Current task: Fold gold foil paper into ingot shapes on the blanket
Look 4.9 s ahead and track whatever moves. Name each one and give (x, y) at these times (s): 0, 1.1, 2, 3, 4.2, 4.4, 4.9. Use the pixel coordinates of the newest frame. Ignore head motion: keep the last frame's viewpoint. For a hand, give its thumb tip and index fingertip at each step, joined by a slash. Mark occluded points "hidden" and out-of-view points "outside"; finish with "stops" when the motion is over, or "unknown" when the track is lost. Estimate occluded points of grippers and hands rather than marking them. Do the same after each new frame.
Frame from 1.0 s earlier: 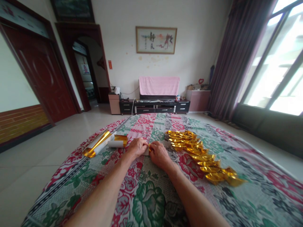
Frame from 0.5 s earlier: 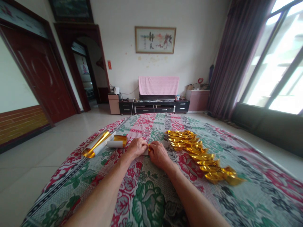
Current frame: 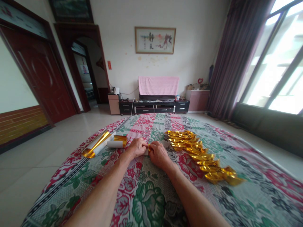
left hand: (145, 147)/(148, 149) (144, 147)/(147, 149) (142, 145)/(144, 146) (145, 146)/(148, 144) (143, 146)/(147, 143) (143, 145)/(146, 144) (141, 147)/(146, 146)

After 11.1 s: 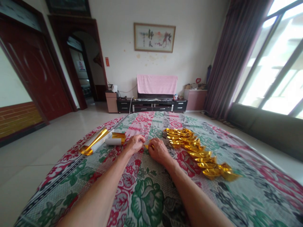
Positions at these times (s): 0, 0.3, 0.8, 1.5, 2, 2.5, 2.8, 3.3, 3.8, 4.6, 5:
left hand: (141, 143)/(144, 142) (146, 143)/(147, 141) (146, 143)/(150, 143) (145, 145)/(149, 145) (147, 146)/(149, 148) (146, 146)/(150, 148) (147, 146)/(149, 148) (146, 148)/(149, 149) (145, 144)/(150, 142) stops

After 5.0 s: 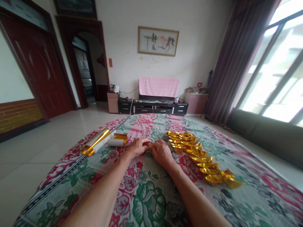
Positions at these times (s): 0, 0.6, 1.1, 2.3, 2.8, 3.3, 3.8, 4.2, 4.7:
left hand: (147, 147)/(152, 143) (147, 147)/(153, 143) (147, 147)/(152, 142) (148, 145)/(153, 143) (147, 147)/(152, 145) (145, 147)/(151, 149) stops

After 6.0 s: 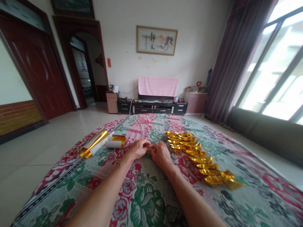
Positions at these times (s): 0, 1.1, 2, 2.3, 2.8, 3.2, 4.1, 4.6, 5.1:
left hand: (147, 149)/(150, 146) (146, 147)/(152, 148) (148, 145)/(154, 141) (148, 144)/(154, 139) (148, 147)/(152, 150) (148, 150)/(152, 151) (147, 146)/(153, 149) stops
right hand: (152, 148)/(151, 149) (158, 146)/(154, 142) (158, 145)/(155, 139) (158, 146)/(154, 141) (157, 152)/(152, 152) (156, 153)/(152, 153) (158, 150)/(151, 150) stops

